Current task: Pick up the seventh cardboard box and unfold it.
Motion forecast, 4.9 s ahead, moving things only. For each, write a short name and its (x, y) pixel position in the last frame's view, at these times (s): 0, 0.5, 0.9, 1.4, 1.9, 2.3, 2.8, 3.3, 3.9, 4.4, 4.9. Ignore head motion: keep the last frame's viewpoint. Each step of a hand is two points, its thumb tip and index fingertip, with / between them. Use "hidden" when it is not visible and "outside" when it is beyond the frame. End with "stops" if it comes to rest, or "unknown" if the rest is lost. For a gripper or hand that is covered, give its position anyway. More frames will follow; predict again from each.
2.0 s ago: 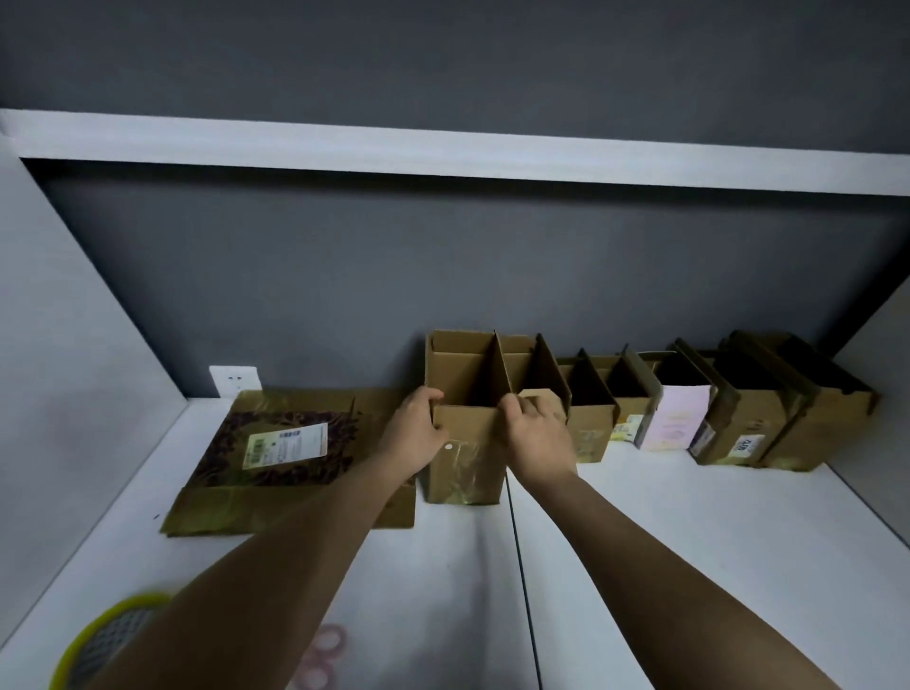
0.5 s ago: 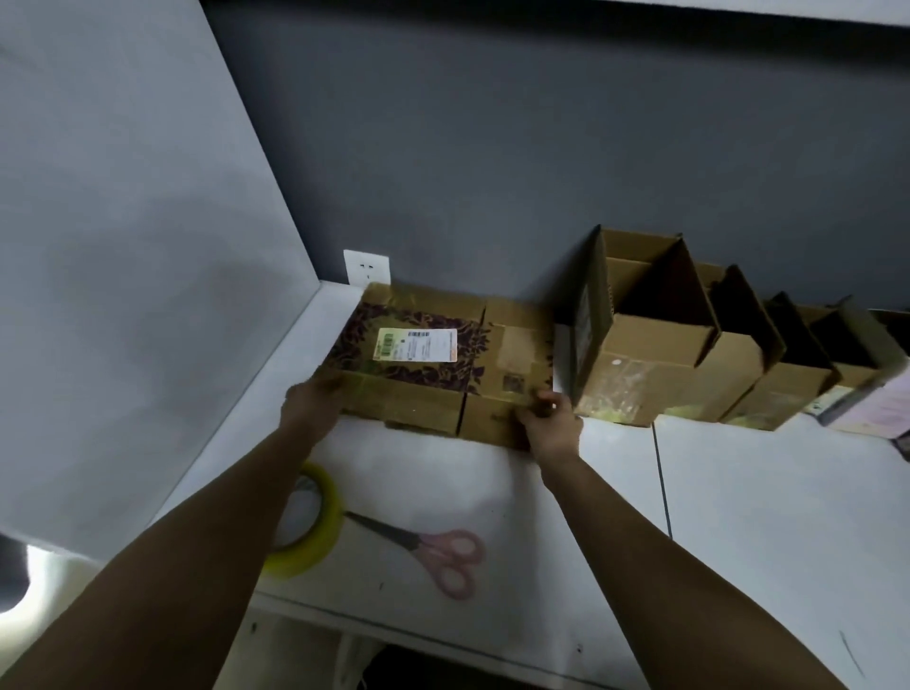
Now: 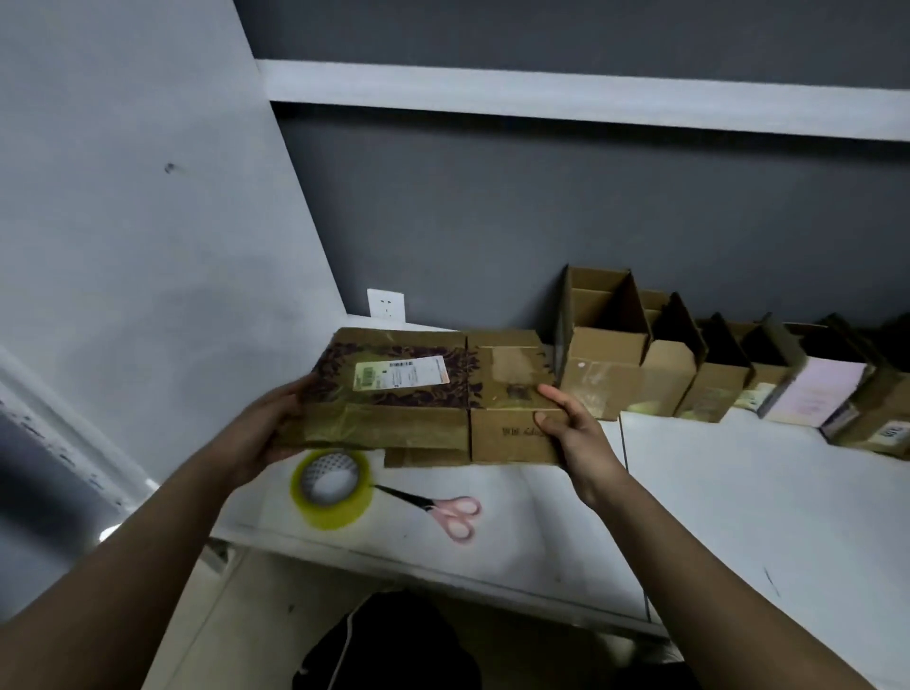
cardboard box with purple floral print: (429, 396) (521, 464) (595, 523) (611, 555) (668, 496) (653, 526) (655, 517) (639, 510) (625, 496) stops
left hand: (306, 404)/(325, 376) (372, 473)/(380, 421) (436, 491)/(438, 445) (471, 478)/(484, 473) (595, 451)/(567, 435) (568, 416)/(566, 425) (549, 421)/(535, 389) (570, 455)/(563, 415) (539, 434)/(513, 369) (530, 418)/(529, 393) (542, 432)/(549, 406)
right hand: (535, 414)/(533, 386) (667, 516)/(684, 450) (743, 656)/(722, 522) (776, 590)/(740, 525) (801, 489)/(752, 493) (792, 459)/(756, 471) (798, 490)/(759, 433) (747, 510)/(733, 444) (712, 459)/(789, 391) (709, 459)/(699, 434) (728, 448)/(696, 431)

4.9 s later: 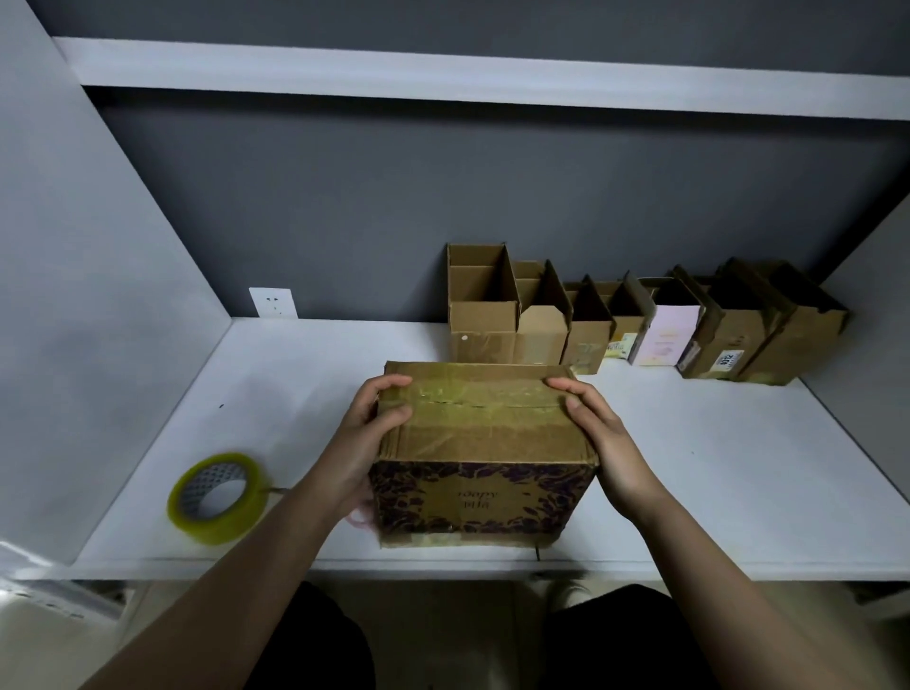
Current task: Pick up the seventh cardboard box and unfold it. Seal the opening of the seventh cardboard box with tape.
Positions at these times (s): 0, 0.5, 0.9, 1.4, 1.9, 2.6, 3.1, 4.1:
roll of yellowish packing tape: (218, 497) (218, 497) (218, 497) (218, 497) (212, 495) (172, 402) (407, 330) (451, 340)
left hand: (408, 406)/(413, 380) (411, 403)/(415, 394) (413, 402)/(416, 387) (227, 434)/(236, 415) (229, 516)/(231, 495) (174, 446)/(174, 357) (428, 375)/(377, 269) (474, 336)/(438, 258)
right hand: (567, 393)/(543, 383) (551, 400)/(539, 388) (541, 395)/(538, 386) (277, 384)/(272, 386) (276, 457)/(270, 463) (245, 364)/(242, 348) (487, 262)/(494, 281) (639, 233)/(637, 255)

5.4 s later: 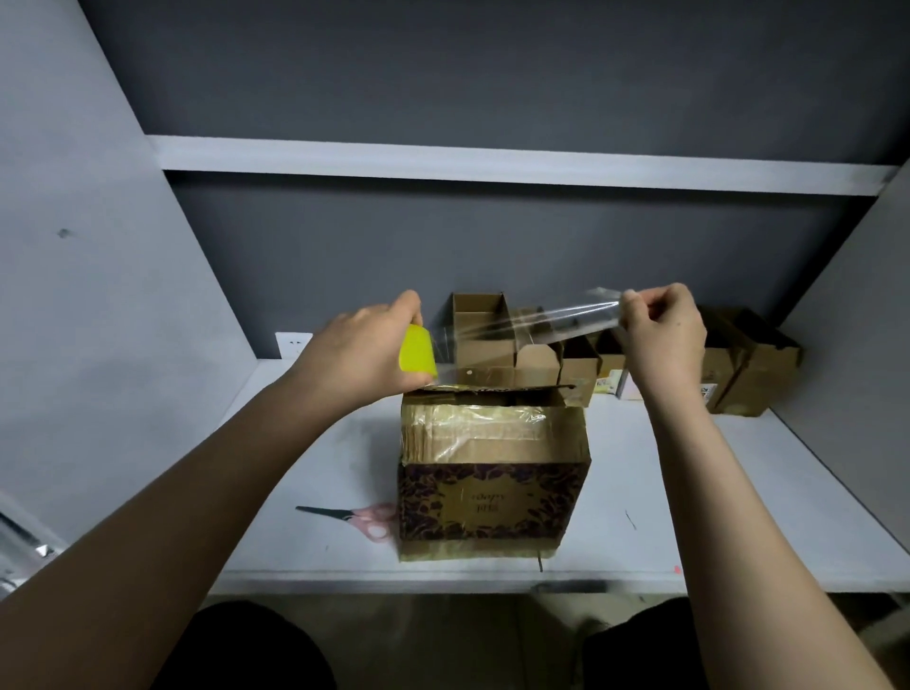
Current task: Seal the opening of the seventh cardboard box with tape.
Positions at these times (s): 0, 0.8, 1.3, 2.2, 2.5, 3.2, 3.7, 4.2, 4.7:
roll of yellowish packing tape: (411, 353) (410, 375) (412, 373) (424, 382) stops
left hand: (437, 370)/(414, 323) (455, 369)/(426, 329) (448, 367)/(422, 333) (466, 378)/(448, 345) stops
right hand: (635, 286)/(635, 301) (557, 369)/(560, 375) (562, 363)/(566, 368) (599, 396)/(598, 411) (592, 402)/(589, 416) (583, 414)/(579, 426) (579, 431)/(595, 428) (534, 449)/(565, 403) (497, 471)/(527, 376)

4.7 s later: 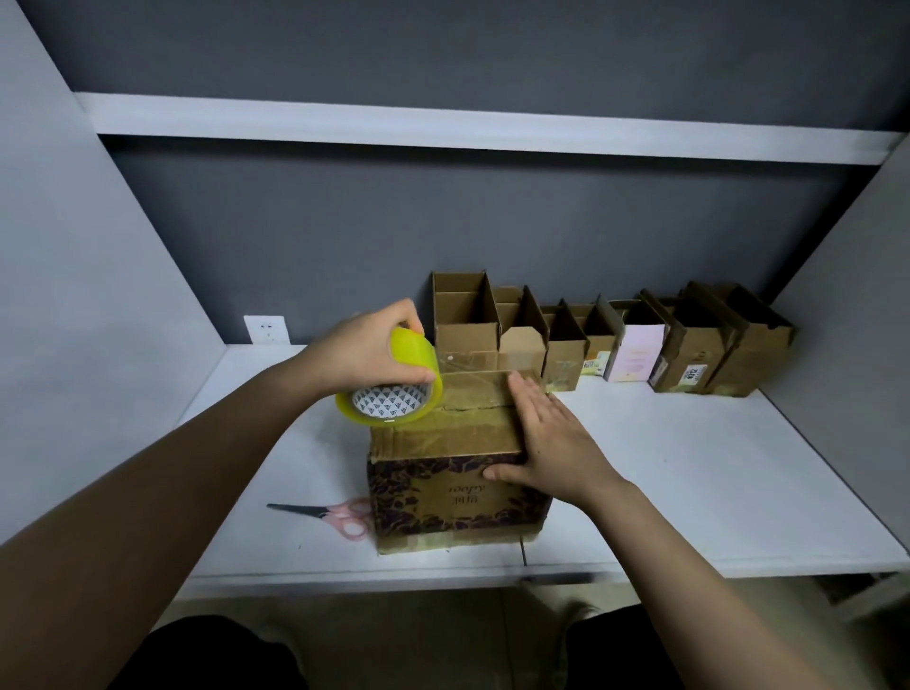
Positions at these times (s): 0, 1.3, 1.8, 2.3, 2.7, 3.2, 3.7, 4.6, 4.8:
cardboard box with purple floral print: (461, 460) (463, 459) (461, 458) (461, 459) (461, 459) (460, 456) (512, 442) stops
roll of yellowish packing tape: (390, 380) (386, 382) (345, 387) (319, 408) (317, 427) (319, 432) (423, 452) (396, 496) (407, 496)
left hand: (438, 375)/(419, 335) (433, 377)/(424, 342) (398, 394)/(412, 362) (371, 416)/(381, 383) (368, 432)/(379, 397) (366, 431)/(373, 397) (443, 445)/(431, 399) (434, 468)/(417, 444) (442, 475)/(427, 449)
right hand: (477, 471)/(509, 367) (434, 463)/(461, 379) (435, 465)/(457, 380) (435, 465)/(459, 380) (435, 468)/(457, 381) (373, 465)/(407, 386) (503, 460)/(480, 386) (473, 411)/(473, 376) (468, 408)/(472, 376)

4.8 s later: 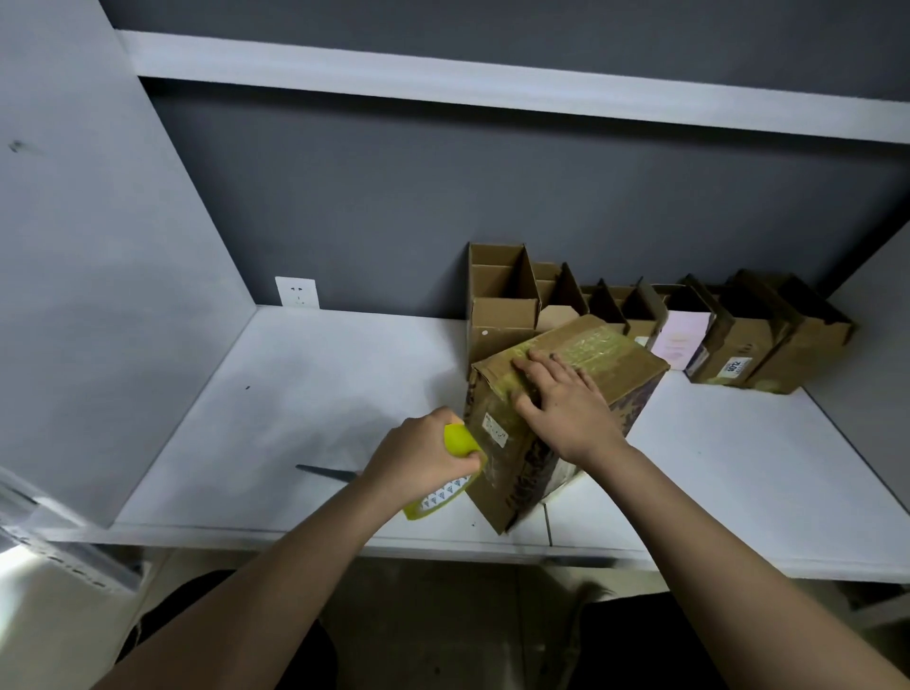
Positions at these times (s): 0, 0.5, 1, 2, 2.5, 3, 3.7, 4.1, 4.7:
roll of yellowish packing tape: (444, 469) (460, 456) (460, 442) (454, 446) (454, 446) (454, 446) (441, 458) (439, 464) (437, 467)
pink-handled scissors: (338, 474) (338, 474) (338, 474) (338, 474) (325, 477) (466, 491) (558, 482) (534, 455) (532, 459)
left hand: (481, 452)/(465, 424) (495, 451)/(477, 418) (477, 453)/(454, 411) (301, 426)/(288, 426) (287, 452)/(277, 450) (403, 424)/(400, 433) (478, 413)/(482, 418) (474, 417)/(480, 422) (473, 421)/(480, 425)
right hand: (510, 386)/(515, 353) (496, 385)/(510, 345) (491, 378)/(512, 339) (362, 438)/(358, 426) (363, 468)/(367, 462) (469, 534)/(483, 503) (542, 498)/(552, 502) (521, 462)/(535, 480) (522, 465)/(547, 492)

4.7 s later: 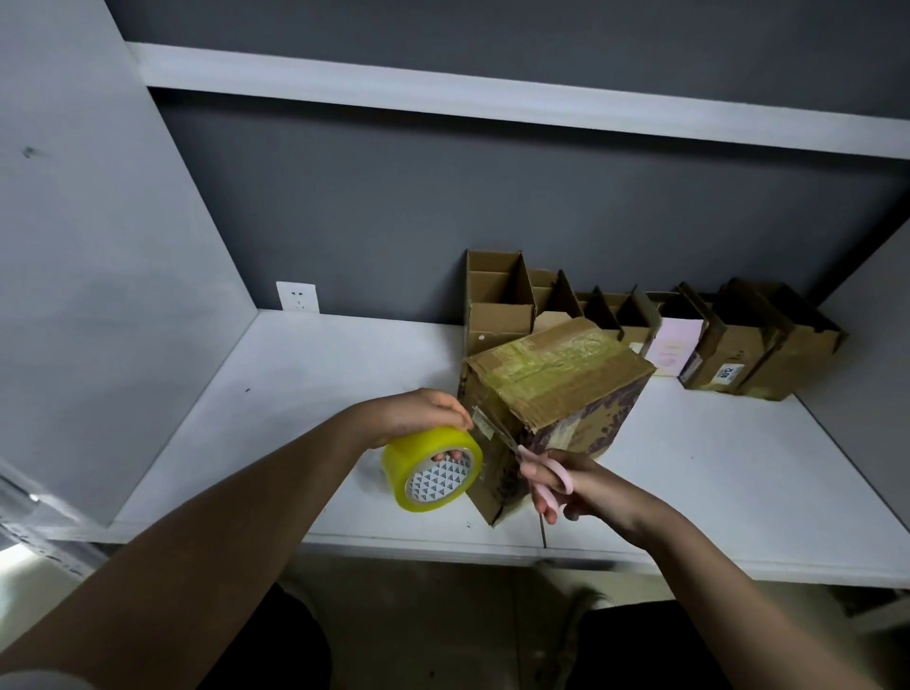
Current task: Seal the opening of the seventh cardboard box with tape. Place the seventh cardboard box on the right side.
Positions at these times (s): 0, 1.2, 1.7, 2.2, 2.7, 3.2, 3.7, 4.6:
roll of yellowish packing tape: (432, 467) (245, 488) (283, 484) (300, 490) (301, 477) (293, 471) (200, 468) (235, 486)
pink-handled scissors: (522, 455) (339, 483) (323, 492) stops
left hand: (468, 422)/(475, 427) (256, 431)/(263, 426) (317, 444)/(323, 433) (331, 450)/(326, 414) (330, 444)/(328, 414) (318, 447)/(316, 409) (252, 476)/(245, 448) (533, 479)/(456, 385)
right hand: (515, 465)/(538, 491) (351, 483)/(360, 471) (322, 433)/(328, 411) (358, 436)/(345, 429) (343, 442)/(335, 441) (339, 426)/(333, 414) (359, 445)/(344, 442) (485, 393)/(501, 345)

